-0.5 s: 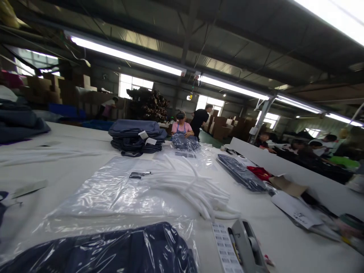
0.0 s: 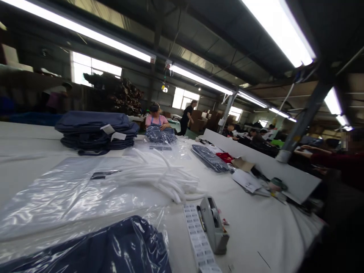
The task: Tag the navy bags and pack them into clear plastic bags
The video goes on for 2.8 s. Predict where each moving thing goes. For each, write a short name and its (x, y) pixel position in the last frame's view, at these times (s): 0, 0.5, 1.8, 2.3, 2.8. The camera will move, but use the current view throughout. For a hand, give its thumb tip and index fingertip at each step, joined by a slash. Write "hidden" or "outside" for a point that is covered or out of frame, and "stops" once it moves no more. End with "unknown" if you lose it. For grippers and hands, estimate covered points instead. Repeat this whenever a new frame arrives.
strip of barcode labels: (198, 241) (209, 267) outside (184, 254) (184, 254)

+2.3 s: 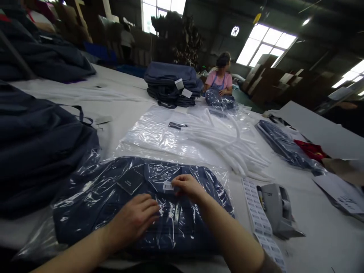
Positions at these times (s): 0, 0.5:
small barcode sticker: (168, 186) (156, 187)
left hand: (157, 217)/(163, 213) (143, 203)/(149, 194)
right hand: (170, 182)/(173, 185) (159, 184)/(159, 187)

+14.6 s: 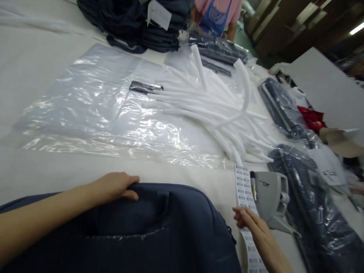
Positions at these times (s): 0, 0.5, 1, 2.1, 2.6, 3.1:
navy duffel bag: (125, 231) (106, 259) (111, 251) (113, 261) (107, 257) (107, 257)
bunch of white foam strips: (216, 110) (216, 110) (216, 110) (216, 110) (216, 110) (231, 103)
left hand: (139, 196)/(135, 188) (3, 223)/(30, 213) unknown
right hand: (232, 214)/(224, 208) (208, 214)/(198, 194) (200, 199)/(203, 201) (161, 222)/(159, 213) (181, 196)/(177, 177) (218, 124)/(216, 110)

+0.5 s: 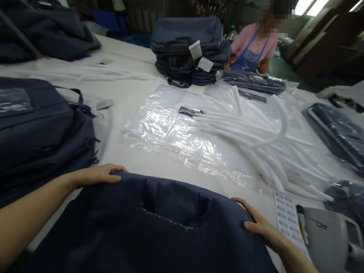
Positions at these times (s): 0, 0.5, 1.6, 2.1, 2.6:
navy duffel bag: (162, 227) (156, 231) (163, 233) (166, 224) (166, 224)
bunch of white foam strips: (259, 140) (259, 140) (259, 140) (259, 140) (266, 128)
right hand: (244, 221)/(232, 205) (233, 211)/(235, 216) (199, 216)/(197, 209) (220, 196)/(217, 180) (251, 146)/(250, 132)

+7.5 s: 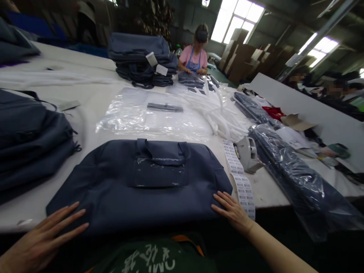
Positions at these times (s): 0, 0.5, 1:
navy duffel bag: (145, 186) (154, 182) (154, 182)

